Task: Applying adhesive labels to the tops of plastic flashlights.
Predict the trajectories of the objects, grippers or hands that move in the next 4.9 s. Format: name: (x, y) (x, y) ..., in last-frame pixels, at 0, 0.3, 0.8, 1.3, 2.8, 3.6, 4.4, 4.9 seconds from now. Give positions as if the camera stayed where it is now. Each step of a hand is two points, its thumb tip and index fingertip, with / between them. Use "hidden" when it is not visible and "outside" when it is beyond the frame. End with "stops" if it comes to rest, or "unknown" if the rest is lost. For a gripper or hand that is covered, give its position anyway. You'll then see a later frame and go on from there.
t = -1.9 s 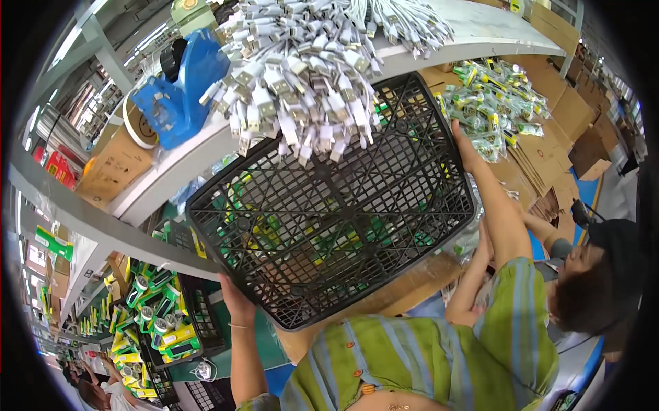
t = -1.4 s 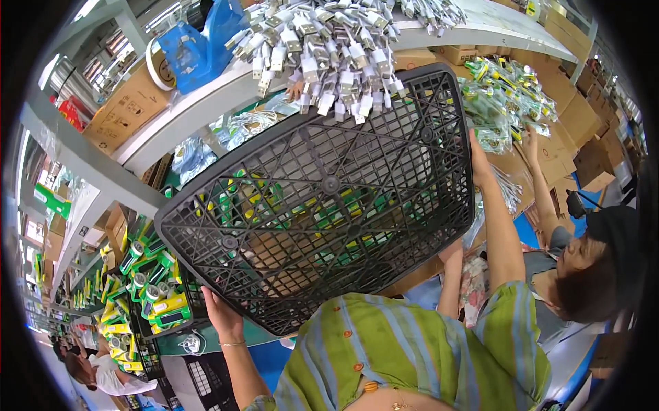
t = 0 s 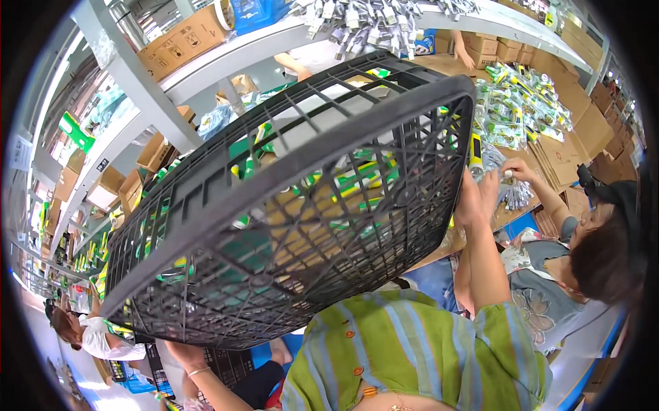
black plastic crate: (293, 211) (280, 266) (277, 310) (292, 294) (284, 365) (299, 377) (312, 397) outside
crumpled grey paper sheet: (314, 121) (314, 121) (314, 121) (314, 121) (298, 348) (284, 345) (279, 334) outside
torn grey paper sheet: (410, 113) (410, 113) (410, 113) (410, 113) (410, 113) (348, 150) outside outside
left hand: (163, 329)/(170, 313) (157, 355)/(160, 344) unknown
right hand: (454, 163)/(435, 162) (417, 177)/(400, 172) (365, 170)/(348, 171) (329, 215)/(322, 216) (323, 322)/(317, 324) (333, 216)/(330, 201) (289, 404)/(270, 393) outside

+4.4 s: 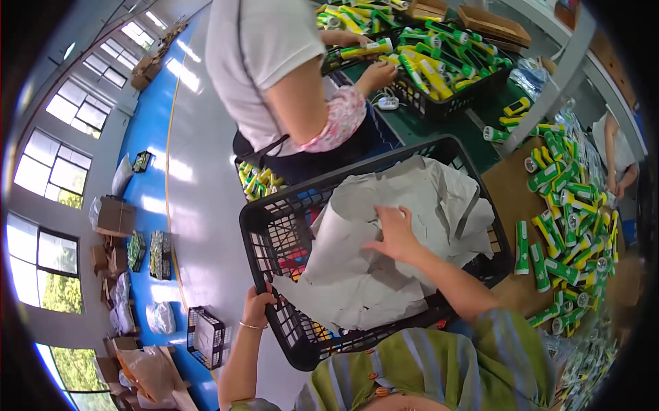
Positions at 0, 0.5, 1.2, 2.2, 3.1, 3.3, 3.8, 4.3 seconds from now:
black plastic crate: (371, 252) (283, 285) (209, 303) (162, 263) (143, 243) (137, 250) (124, 267) (122, 272)
crumpled grey paper sheet: (438, 206) (282, 240) (189, 266) (149, 243) (135, 224) (130, 231) (119, 250) (118, 256)
torn grey paper sheet: (355, 262) (255, 320) (173, 324) (167, 287) (140, 261) (129, 265) (133, 283) (126, 284)
left hand: (276, 297)/(270, 289) (225, 341)/(218, 338) (198, 356)/(194, 355) (147, 305)/(145, 303) (132, 279)/(131, 279) (126, 283)/(126, 283) (118, 295)/(118, 296) (117, 299)/(117, 299)
right hand: (368, 236)/(374, 214) (260, 316)/(246, 302) (162, 316)/(156, 309) (152, 274)/(151, 273) (140, 279)/(137, 276) (123, 265)/(120, 262) (130, 268)/(129, 265) (121, 274)/(121, 271)

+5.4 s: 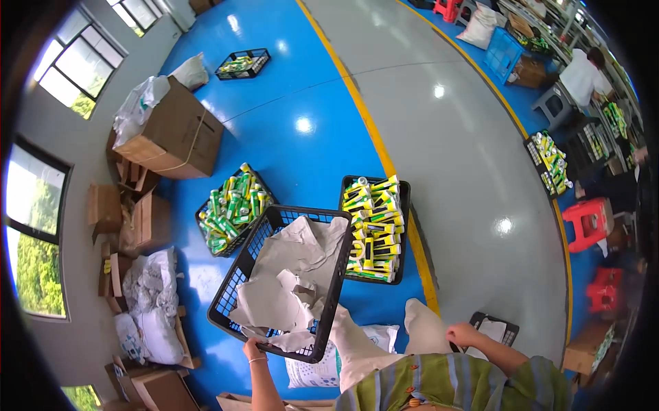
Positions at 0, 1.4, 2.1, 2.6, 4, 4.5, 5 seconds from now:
black plastic crate: (283, 283) (287, 244) stops
crumpled grey paper sheet: (304, 252) (297, 227) stops
torn grey paper sheet: (276, 306) (279, 263) (279, 263) (279, 263) (276, 251) (272, 255) (267, 264)
left hand: (256, 340)/(256, 340) (271, 350)/(274, 348) (292, 278)/(293, 281) (336, 271)/(334, 269) (301, 281)/(298, 271) (253, 252)/(251, 249) (267, 261)/(254, 254)
right hand: (445, 336)/(448, 334) (329, 382)/(335, 385) (391, 297)/(392, 298) (407, 281)/(410, 278) (293, 262)/(297, 253) (291, 266)/(290, 263) (287, 284)/(292, 279)

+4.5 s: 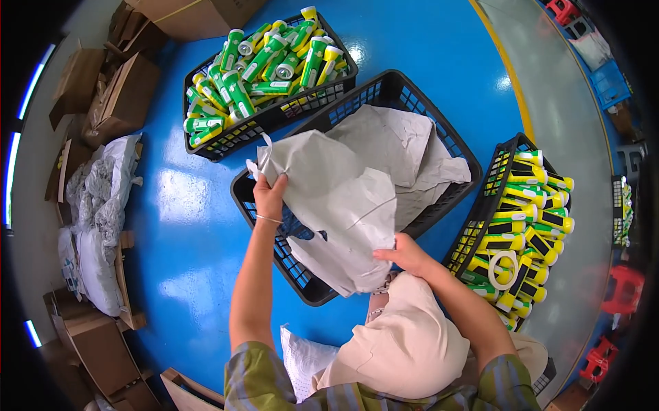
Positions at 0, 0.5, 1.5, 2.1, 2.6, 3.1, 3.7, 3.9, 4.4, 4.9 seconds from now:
crumpled grey paper sheet: (402, 154) (402, 154) (402, 154) (392, 167) (401, 167) (393, 155) (388, 168) (380, 164) (404, 147) (404, 147)
torn grey paper sheet: (332, 206) (307, 215) (305, 212) (324, 216) stops
cream roll of adhesive labels: (504, 270) (504, 270) (504, 270) (504, 270) (504, 270) (504, 270) (504, 270) (504, 270) (500, 268) (540, 360)
left hand: (285, 179)/(280, 171) (306, 207)/(284, 183) (360, 245)/(363, 233) (402, 185)/(410, 173) (398, 154)/(407, 150) (359, 101)/(360, 98) (382, 130)/(374, 109) (386, 123)/(383, 106) (435, 155)/(449, 145) outside
right hand: (372, 252)/(368, 239) (334, 271)/(346, 261) (429, 274)/(433, 263) (474, 259)/(476, 251) (418, 198)/(420, 190) (418, 211)/(420, 205) (408, 193)/(412, 168) (420, 174)/(422, 170) (476, 283)/(486, 277) (518, 364)/(521, 363)

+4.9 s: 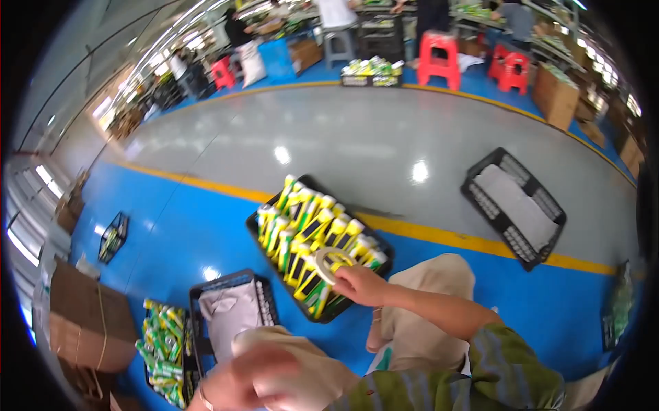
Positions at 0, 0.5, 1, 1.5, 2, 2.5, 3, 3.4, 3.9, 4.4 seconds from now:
cream roll of adhesive labels: (335, 265) (414, 299) (500, 264) (451, 240) (352, 249) (338, 237) (310, 258) (307, 258) (315, 257) (310, 258)
green and yellow flashlight: (329, 257) (329, 257) (329, 257) (329, 257) (329, 257) (326, 255) (300, 265) (299, 265) (300, 267) (297, 273)
right hand: (336, 287)/(340, 282) (430, 319)/(431, 310) (503, 295)/(506, 287) (462, 282)/(463, 271) (356, 259)/(358, 230) (351, 238)/(345, 232) (318, 273)/(319, 264) (312, 275)/(317, 267) (315, 270)/(315, 267) (310, 275)/(309, 272)

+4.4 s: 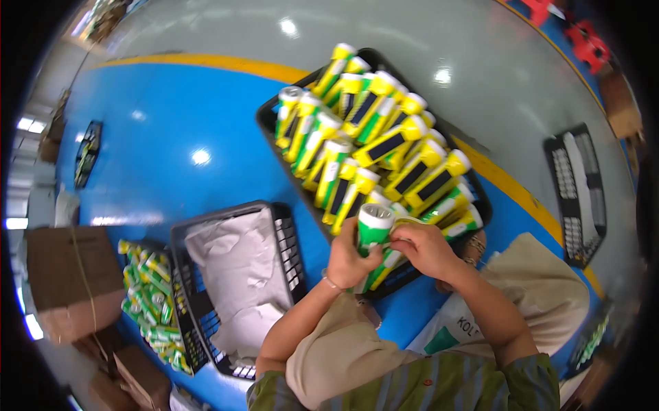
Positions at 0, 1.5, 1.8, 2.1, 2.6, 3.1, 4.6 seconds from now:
cream roll of adhesive labels: (407, 226) (395, 196) (399, 202) (407, 200) (398, 212) (400, 222) (402, 207)
green and yellow flashlight: (371, 241) (297, 218) stops
green and yellow flashlight: (332, 173) (359, 201) (371, 201) (369, 206) (355, 230) (272, 275) (267, 270)
green and yellow flashlight: (355, 198) (355, 198) (355, 198) (355, 198) (355, 198) (355, 198) (367, 215)
left hand: (378, 242)/(363, 221) (364, 210)/(353, 169) (376, 223)/(363, 176) (369, 221)/(359, 190) (364, 234)/(354, 208) (266, 234)/(246, 236) (374, 223)/(363, 198)
right hand: (390, 246)/(390, 239) (394, 212)/(393, 209) (386, 219)/(385, 215) (383, 219)/(387, 214) (377, 233)/(382, 225) (382, 238)/(385, 234) (383, 222)/(385, 218)

